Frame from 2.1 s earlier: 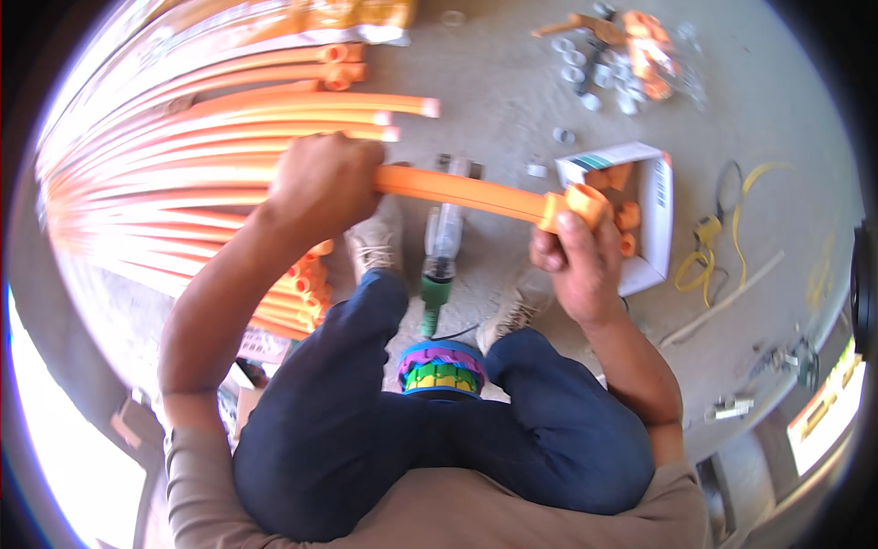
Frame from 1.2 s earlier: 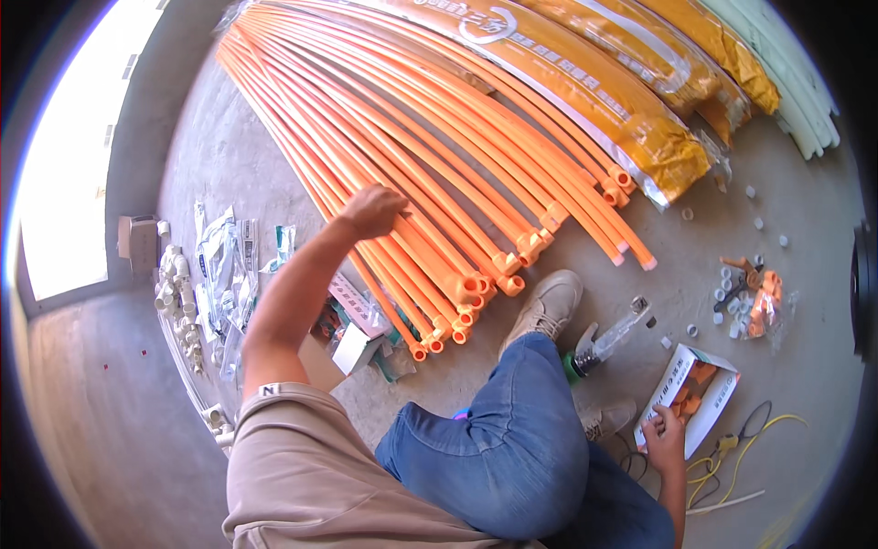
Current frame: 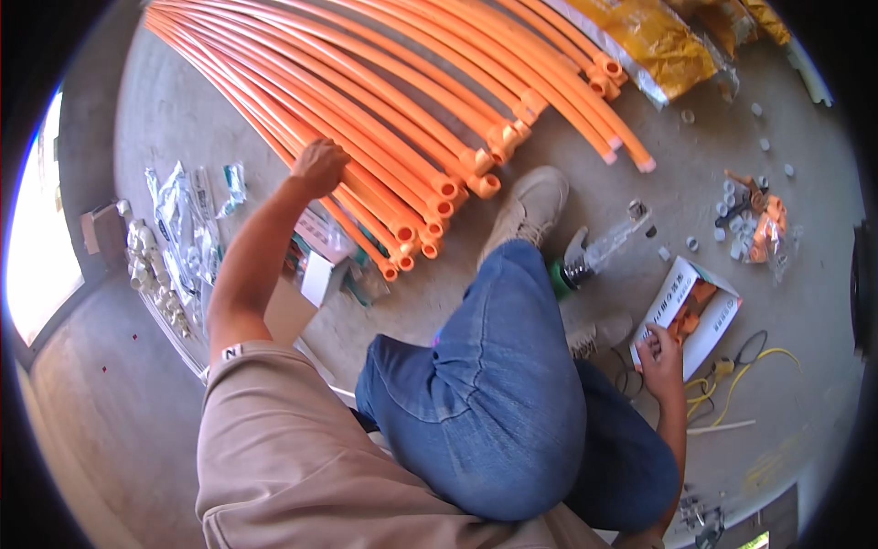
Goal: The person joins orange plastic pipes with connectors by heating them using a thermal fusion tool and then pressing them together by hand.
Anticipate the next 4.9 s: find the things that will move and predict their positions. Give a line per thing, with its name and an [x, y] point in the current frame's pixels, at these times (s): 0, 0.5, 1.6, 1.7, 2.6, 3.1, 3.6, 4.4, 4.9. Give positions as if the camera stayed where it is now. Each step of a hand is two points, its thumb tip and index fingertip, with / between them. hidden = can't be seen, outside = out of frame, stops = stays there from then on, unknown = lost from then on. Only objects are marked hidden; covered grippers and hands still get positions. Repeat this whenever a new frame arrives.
orange plastic pipe: hidden hidden [542, 86] [547, 88] [556, 106] [521, 79] [512, 80] [518, 88] [518, 87]
orange elbow connector: hidden hidden hidden hidden hidden [669, 311] [660, 264] [649, 246] [651, 251]
white pipe end cap: hidden hidden [585, 167] [588, 182] [669, 144] stops
left hand: [337, 167]/[340, 164] [356, 179]/[366, 171] [582, 140]/[591, 128] [580, 150]/[587, 138] [576, 161]/[580, 150] [565, 150]/[563, 140] [568, 153]/[561, 141] [573, 164]/[565, 151] [575, 170]/[567, 153]
right hand: [637, 341]/[645, 325] [634, 340]/[642, 324] [685, 319]/[688, 319] [685, 317]/[689, 317] [712, 298]/[713, 298] [665, 310]/[677, 309] [657, 273]/[664, 261] [641, 249]/[648, 239] [642, 254]/[649, 244]

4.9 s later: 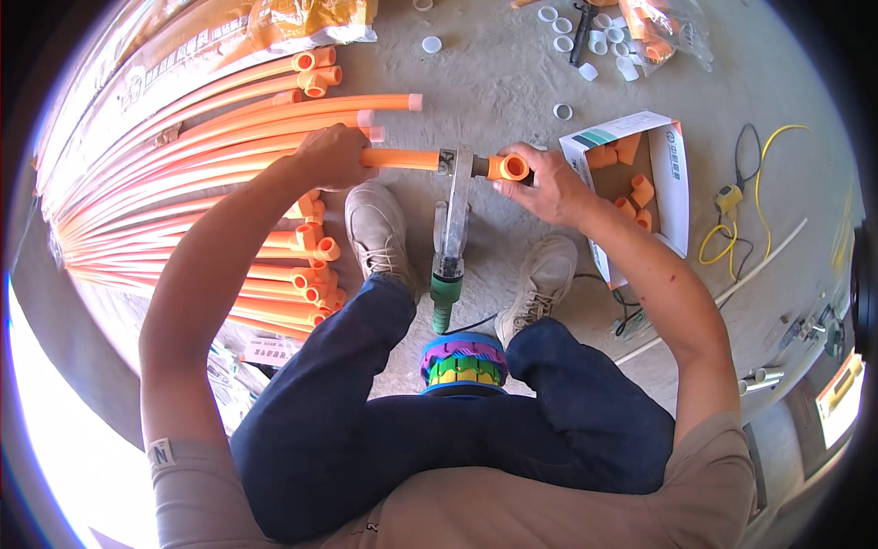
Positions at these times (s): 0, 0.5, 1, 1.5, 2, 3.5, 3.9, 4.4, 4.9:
orange plastic pipe: [261, 167] [286, 159] stops
left hand: [373, 167]/[359, 157] [394, 170]/[372, 158] [392, 168]/[371, 159] [395, 169]/[372, 162] [392, 165]/[373, 162] stops

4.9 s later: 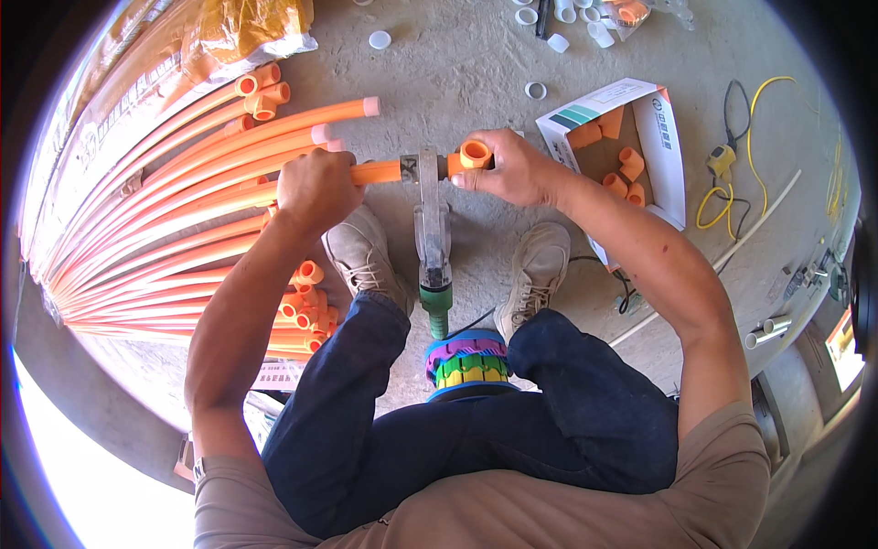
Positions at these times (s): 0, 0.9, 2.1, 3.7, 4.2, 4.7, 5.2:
orange plastic pipe: [241, 196] [242, 196] [234, 203] [226, 198] [191, 220] [201, 220] [217, 209]
orange elbow connector: [471, 158] [469, 162] [471, 165] [465, 163] [451, 154] [466, 155] [468, 155]
left hand: [356, 174]/[344, 171] [357, 173]/[345, 170] [371, 196]/[349, 182] [357, 174]/[348, 173] [361, 178]/[349, 161] [373, 180]/[359, 162] [371, 177]/[347, 169]
right hand: [457, 179]/[467, 166] [457, 182]/[463, 162] [465, 183]/[473, 161] [456, 182]/[464, 163] [444, 174]/[451, 151] [459, 176]/[461, 147] [461, 178]/[470, 149]

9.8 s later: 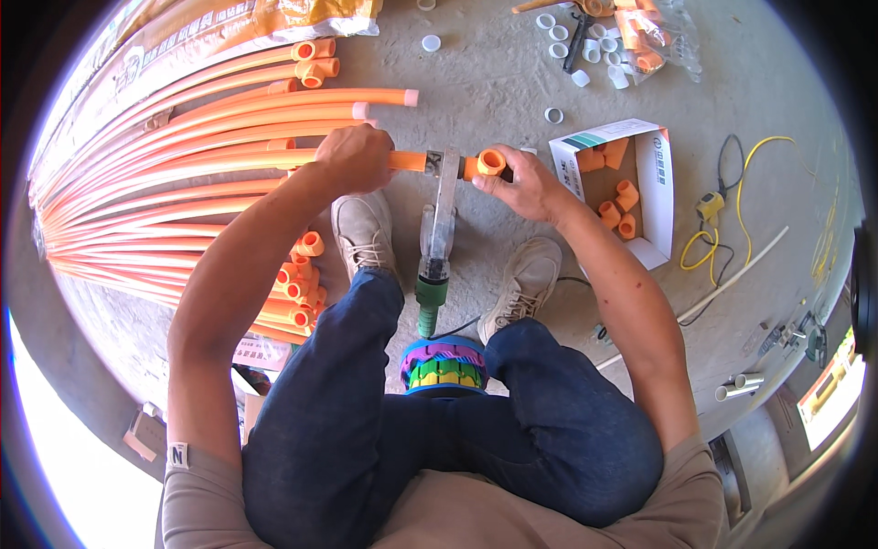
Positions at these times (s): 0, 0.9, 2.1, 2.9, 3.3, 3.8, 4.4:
left hand: [389, 163]/[378, 157] [398, 177]/[380, 161] [400, 174]/[378, 162] [398, 172]/[379, 161] [386, 162]/[377, 156] [383, 170]/[370, 164] [362, 179]/[354, 174]

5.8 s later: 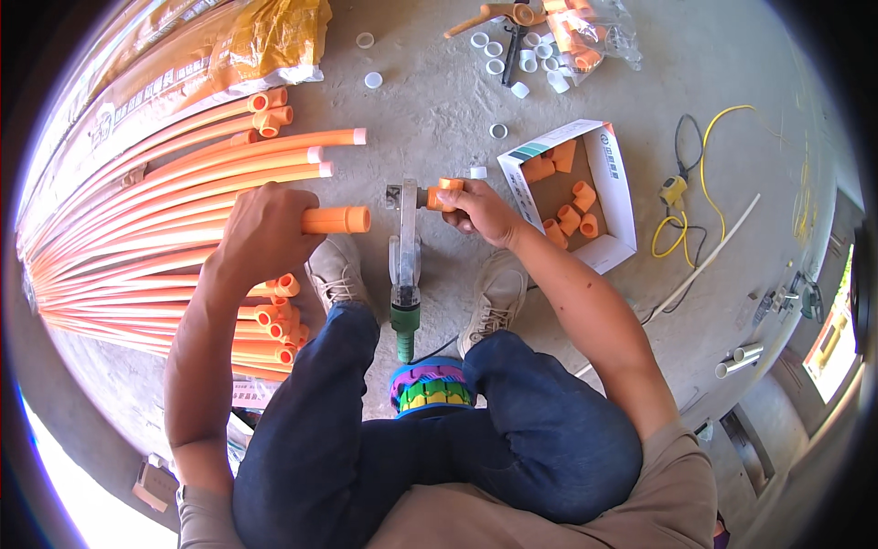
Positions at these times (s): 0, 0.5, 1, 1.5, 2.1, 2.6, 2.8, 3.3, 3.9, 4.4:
orange plastic pipe: [206, 232] [209, 228] [212, 234] [215, 236] [211, 267] [217, 272] [222, 273] [226, 271] [229, 265] [226, 251]
orange elbow connector: [444, 195] [451, 208] [443, 214] [441, 224] [441, 281] [448, 282] [450, 285] [454, 280] [454, 268] [437, 243]
left hand: [316, 222]/[304, 220] [328, 222]/[309, 214] [330, 227]/[314, 221] [331, 227]/[315, 224] [324, 276]/[311, 271] [332, 275]/[321, 272] [339, 277]/[328, 270] [336, 274]/[327, 271] [337, 270]/[329, 269] [342, 252]/[332, 248]
right hand: [439, 190]/[441, 200] [444, 226]/[435, 191] [431, 238]/[422, 203] [423, 252]/[417, 207] [419, 314]/[417, 238] [419, 316]/[420, 247] [416, 314]/[421, 252] [417, 313]/[425, 248] [422, 301]/[423, 234] [407, 274]/[418, 218]

